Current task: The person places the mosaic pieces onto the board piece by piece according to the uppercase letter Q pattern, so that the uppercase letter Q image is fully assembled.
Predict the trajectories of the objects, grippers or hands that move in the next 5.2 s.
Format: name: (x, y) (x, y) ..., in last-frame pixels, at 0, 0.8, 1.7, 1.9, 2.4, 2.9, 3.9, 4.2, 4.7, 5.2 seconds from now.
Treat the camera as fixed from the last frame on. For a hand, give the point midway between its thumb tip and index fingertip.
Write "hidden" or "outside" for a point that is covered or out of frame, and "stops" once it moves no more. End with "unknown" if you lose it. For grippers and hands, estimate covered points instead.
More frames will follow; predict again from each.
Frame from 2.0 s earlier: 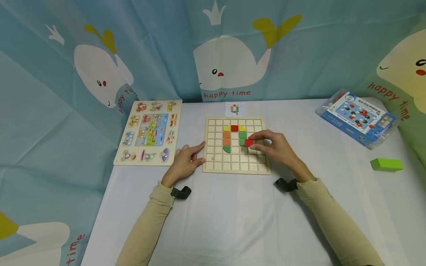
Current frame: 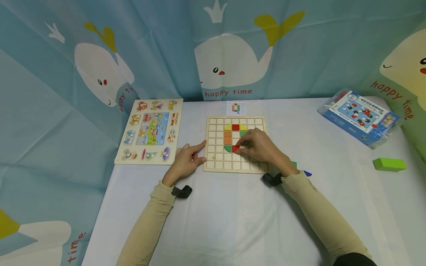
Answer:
green quarter-circle mosaic piece: (294, 164) (294, 164) (294, 164) (291, 164) (289, 162) (289, 162) (283, 148) (277, 145) (259, 141) (247, 147)
right hand: (245, 150) (258, 149) (299, 166) (298, 165) (297, 163) (295, 164) (291, 148) (286, 144) (267, 141) (256, 146)

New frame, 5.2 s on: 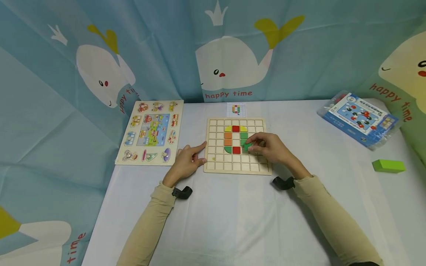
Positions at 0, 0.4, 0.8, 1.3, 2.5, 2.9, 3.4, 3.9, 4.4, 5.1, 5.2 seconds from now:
blue semicircle mosaic piece: (307, 175) (307, 175) (307, 175) (307, 175) (307, 175) (307, 175) (307, 175) (307, 173) (307, 171) (287, 163) (282, 162)
right hand: (256, 147) (254, 149) (253, 150) (254, 150) (306, 153) (318, 165) (317, 175) (317, 175) (316, 172) (295, 165) (291, 164)

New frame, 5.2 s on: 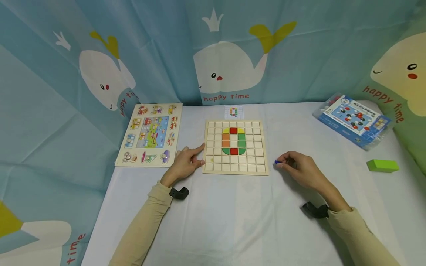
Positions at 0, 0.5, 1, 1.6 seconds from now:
blue semicircle mosaic piece: (278, 162) (258, 158) (246, 156) (243, 157)
right hand: (287, 164) (267, 160) (254, 159) (251, 160)

